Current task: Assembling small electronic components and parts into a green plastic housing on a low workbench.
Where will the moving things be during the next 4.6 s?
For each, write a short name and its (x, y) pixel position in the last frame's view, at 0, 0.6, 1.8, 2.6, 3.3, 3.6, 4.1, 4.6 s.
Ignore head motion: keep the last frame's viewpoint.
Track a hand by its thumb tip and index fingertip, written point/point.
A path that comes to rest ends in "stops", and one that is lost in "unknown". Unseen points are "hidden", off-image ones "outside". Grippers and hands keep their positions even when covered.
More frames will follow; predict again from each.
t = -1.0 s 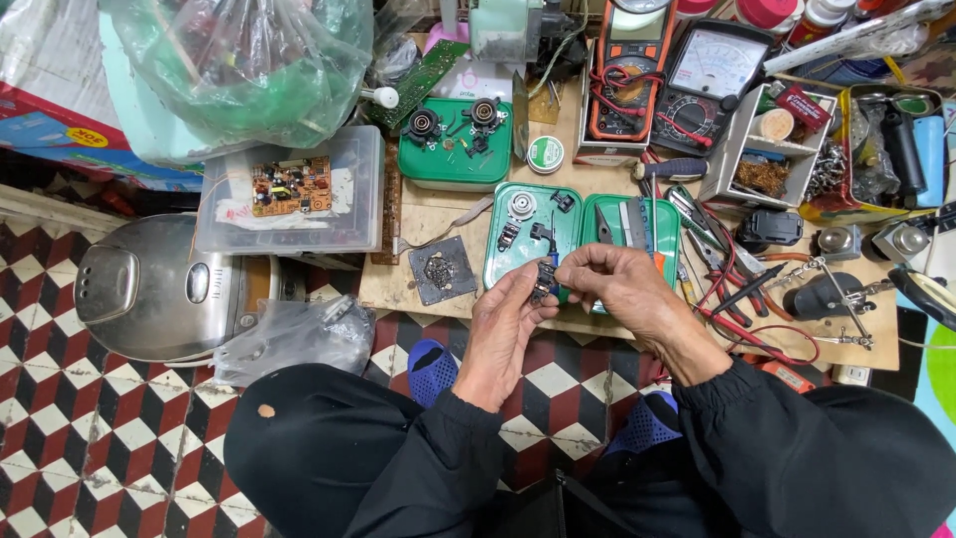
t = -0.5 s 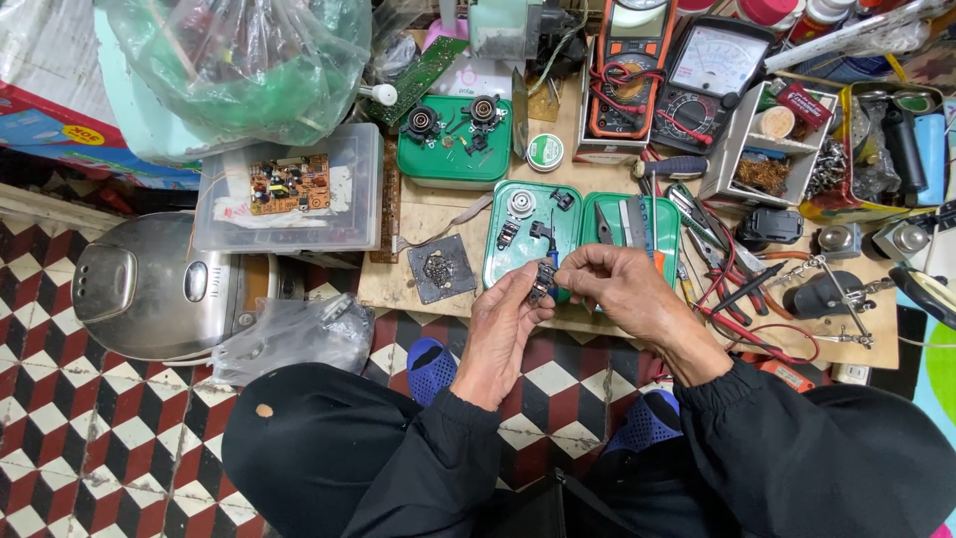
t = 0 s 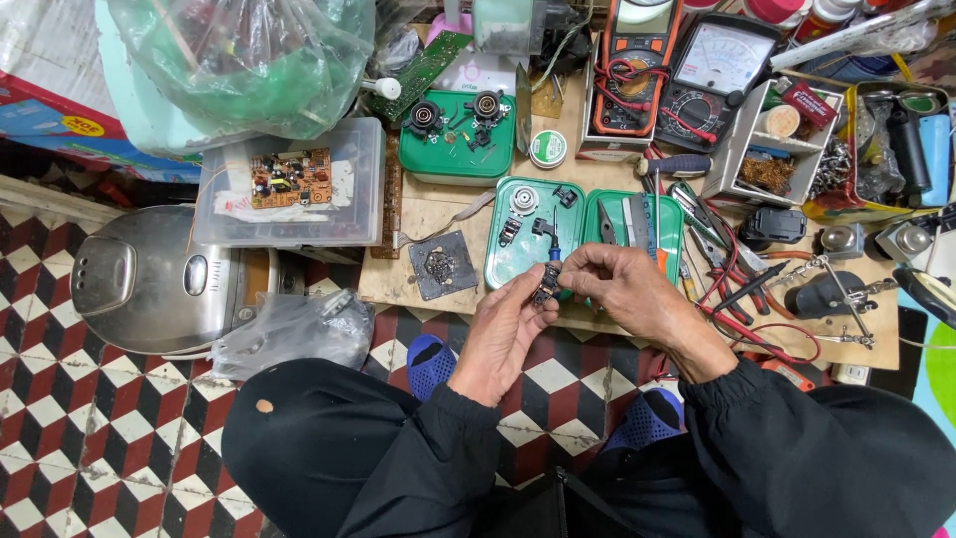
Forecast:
black plastic electronic assembly with metal contacts: (547, 281) (545, 286) (534, 289) (490, 286) (489, 281) (520, 280) (543, 293) (571, 289)
small black plastic part: (541, 227) (541, 227) (541, 227) (539, 222) (557, 223) (549, 292) (566, 292) (591, 297)
left hand: (537, 271)/(550, 270) (538, 270)/(551, 276) (528, 273)/(538, 274) (477, 267)/(494, 258) (475, 272)/(491, 257) (508, 268)/(522, 250) (531, 288)/(547, 268) (564, 283)/(565, 264)
right hand: (566, 281)/(563, 284) (559, 283)/(562, 288) (548, 277)/(535, 268) (543, 237)/(539, 207) (573, 213)/(571, 211) (565, 291)/(562, 272) (575, 313)/(575, 290) (604, 293)/(604, 288)

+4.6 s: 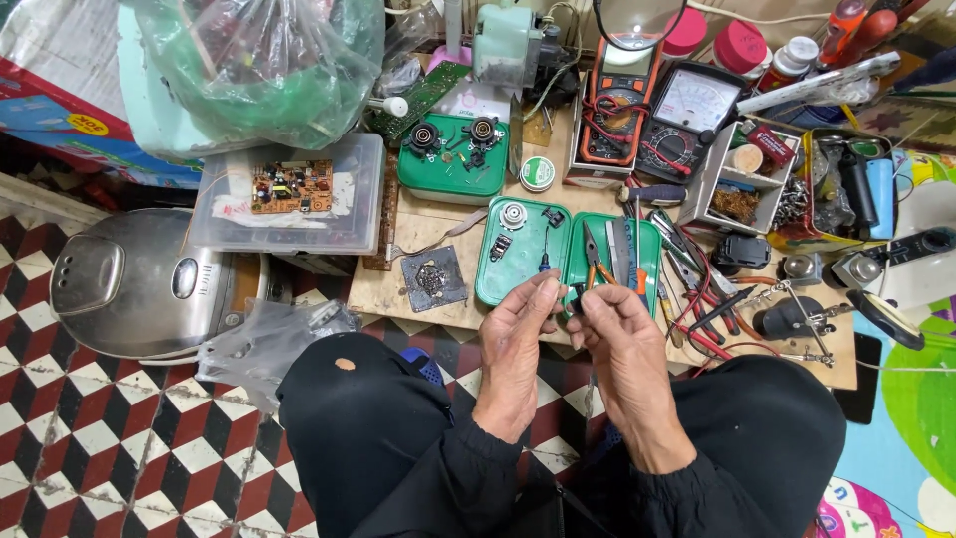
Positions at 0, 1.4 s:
small black plastic part: (577, 303) (557, 290)
right hand: (589, 300)/(589, 296) (552, 308)/(550, 275)

